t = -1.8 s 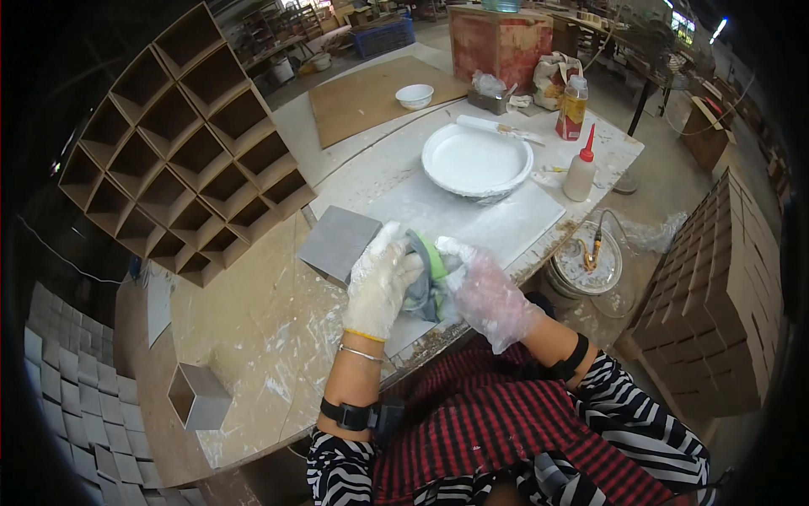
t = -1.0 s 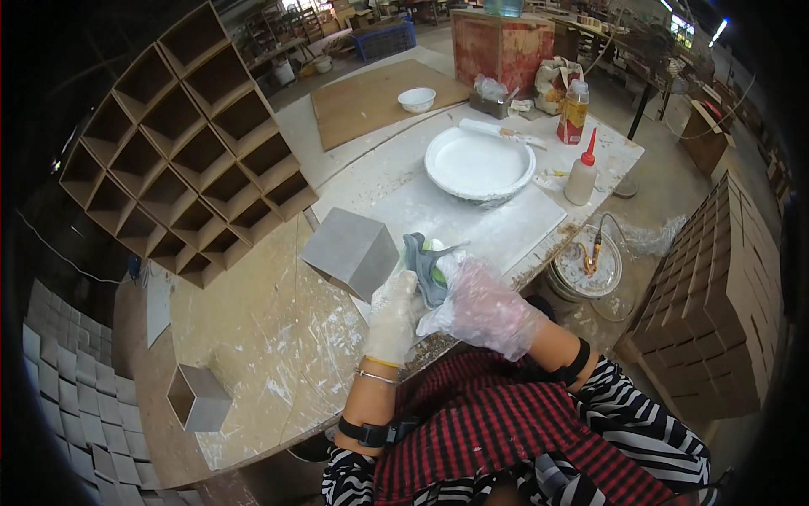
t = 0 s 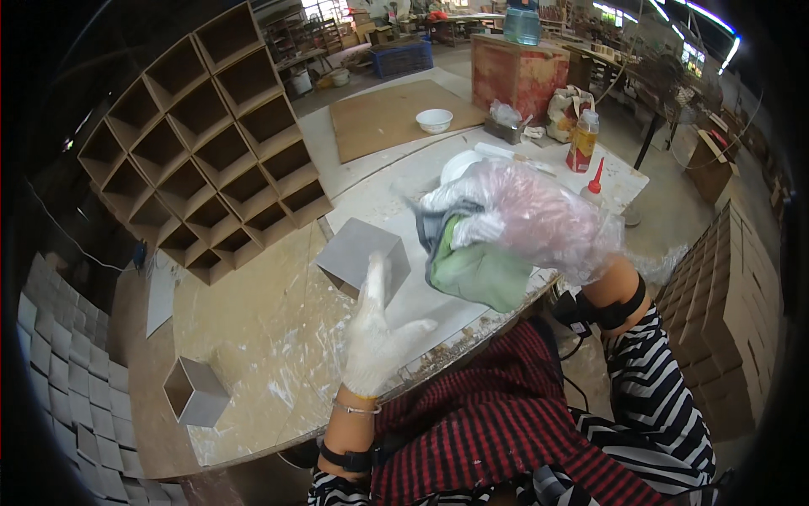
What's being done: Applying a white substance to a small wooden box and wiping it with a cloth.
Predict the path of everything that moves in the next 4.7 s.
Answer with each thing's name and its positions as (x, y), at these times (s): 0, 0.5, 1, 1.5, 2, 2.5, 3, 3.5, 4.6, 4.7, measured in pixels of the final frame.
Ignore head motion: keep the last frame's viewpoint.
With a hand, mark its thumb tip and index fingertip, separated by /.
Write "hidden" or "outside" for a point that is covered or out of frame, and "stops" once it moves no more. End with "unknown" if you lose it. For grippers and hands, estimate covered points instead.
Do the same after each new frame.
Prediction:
green and grey cloth: (470, 259) (467, 266) (400, 325) (425, 306) (440, 279) (458, 245) (467, 283) (468, 286) stops
left hand: (423, 312)/(375, 261) (430, 306)/(427, 278) (402, 294)/(391, 259) (385, 277)/(412, 244) (368, 275)/(384, 242) (425, 227)/(417, 198) (443, 338)/(450, 320) (437, 270)/(437, 252) (454, 342)/(460, 308) (453, 340)/(460, 306)
right hand: (463, 219)/(445, 200) (478, 218)/(456, 200) (455, 390)/(423, 374) (471, 274)/(461, 271) (489, 242)/(471, 235) (478, 193)/(463, 174) (507, 311)/(495, 300) (504, 266)/(496, 251) (507, 331)/(500, 298) (507, 331)/(500, 298)

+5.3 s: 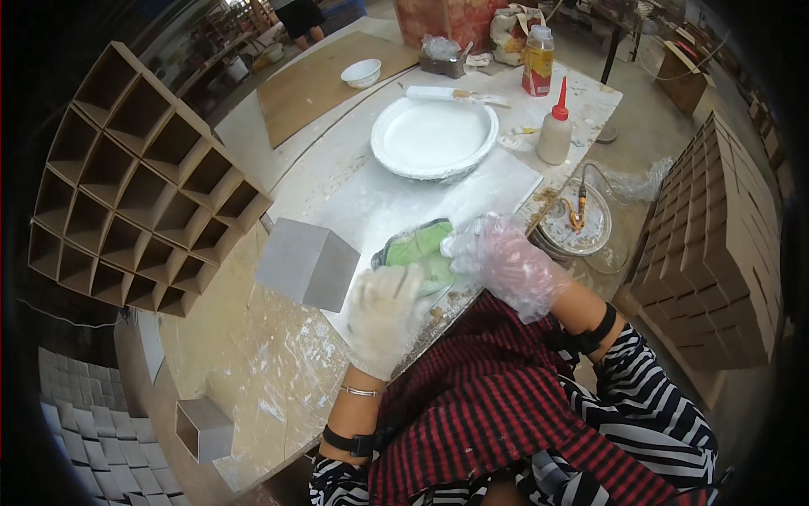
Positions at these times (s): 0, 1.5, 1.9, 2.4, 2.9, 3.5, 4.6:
green and grey cloth: (422, 256) (428, 226) (424, 244) (421, 266) (396, 302) (419, 281) (426, 271)
left hand: (423, 299)/(418, 261) (423, 265)/(392, 225) (416, 267)/(390, 227) (412, 272)/(388, 230) (357, 271)/(378, 241) (388, 276)/(391, 235) (380, 310)/(389, 288)
right hand: (463, 279)/(449, 253) (417, 267)/(414, 260) (419, 259)/(413, 239) (423, 256)/(434, 225) (385, 322)/(376, 290) (408, 245)/(425, 248) (470, 239)/(457, 227)

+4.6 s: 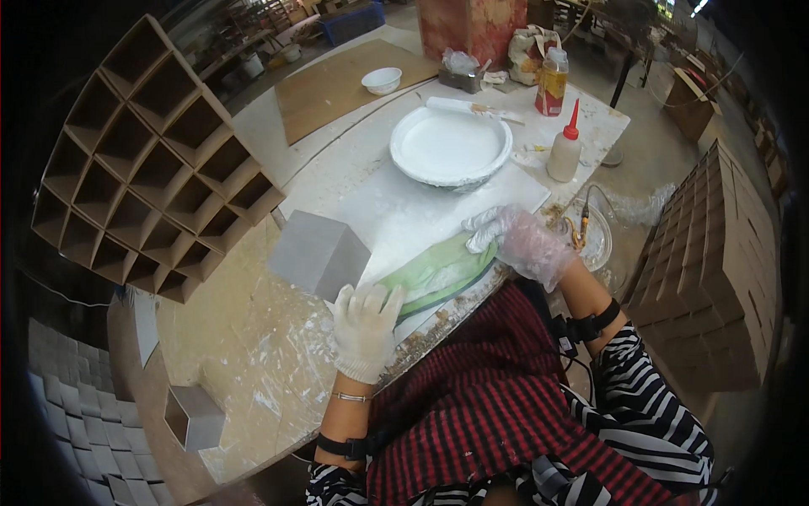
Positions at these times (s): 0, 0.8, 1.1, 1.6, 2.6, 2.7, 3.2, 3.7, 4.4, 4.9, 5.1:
green and grey cloth: (436, 273) (444, 272) (442, 273) (442, 268) (435, 287) (432, 288) (429, 297) (434, 291) (437, 270) stops
left hand: (389, 308)/(400, 287) (394, 314)/(385, 285) (406, 298)/(389, 259) (408, 299)/(403, 279) (412, 306)/(412, 279) (412, 307)/(412, 276) (412, 316)/(404, 284) (408, 326)/(426, 295) (424, 281)/(419, 267) (420, 307)/(409, 267) (423, 312)/(417, 260)
right hand: (480, 246)/(468, 235) (494, 234)/(489, 217) (479, 246)/(482, 214) (480, 238)/(473, 219) (449, 253)/(451, 242) (445, 253)/(454, 240) (431, 277)/(432, 254) (437, 263)/(445, 246) (453, 273)/(445, 257) (427, 308)/(429, 277) (434, 289)/(430, 272)

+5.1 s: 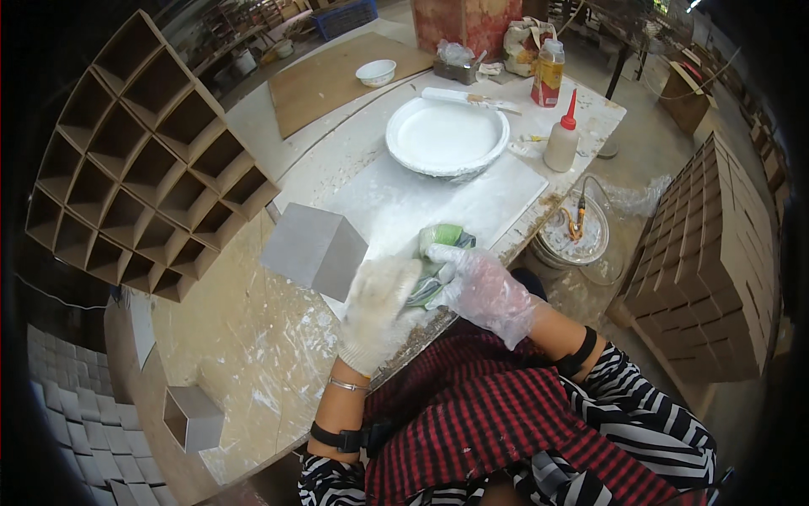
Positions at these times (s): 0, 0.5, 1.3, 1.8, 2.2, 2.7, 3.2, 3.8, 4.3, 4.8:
green and grey cloth: (436, 259) (435, 266) (438, 245) (435, 257) (440, 260) (438, 254) (428, 248) (441, 252) (445, 248) (454, 243)
left hand: (419, 304)/(412, 252) (414, 265)/(397, 223) (439, 275)/(435, 249) (435, 268)/(389, 214) (435, 256)/(433, 228) (447, 289)/(419, 221) (443, 260)/(409, 220) (419, 256)/(397, 223) (397, 271)/(369, 244) (468, 290)/(460, 276)
right hand: (430, 282)/(425, 264) (451, 257)/(438, 241) (450, 221)/(443, 219) (435, 246)/(438, 240) (456, 288)/(444, 267) (447, 256)/(442, 219) (425, 270)/(429, 210) (435, 282)/(430, 231) (465, 215)/(421, 236) (471, 237)/(431, 230)

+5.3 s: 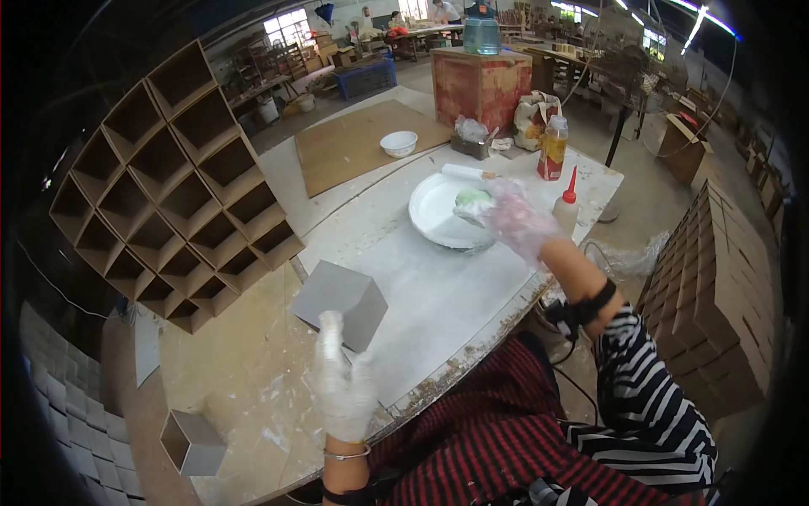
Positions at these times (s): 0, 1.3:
green and grey cloth: (473, 205) (451, 247)
left hand: (375, 352)/(333, 316) (330, 326)/(332, 310)
right hand: (484, 218)/(483, 195) (449, 262)/(445, 228)

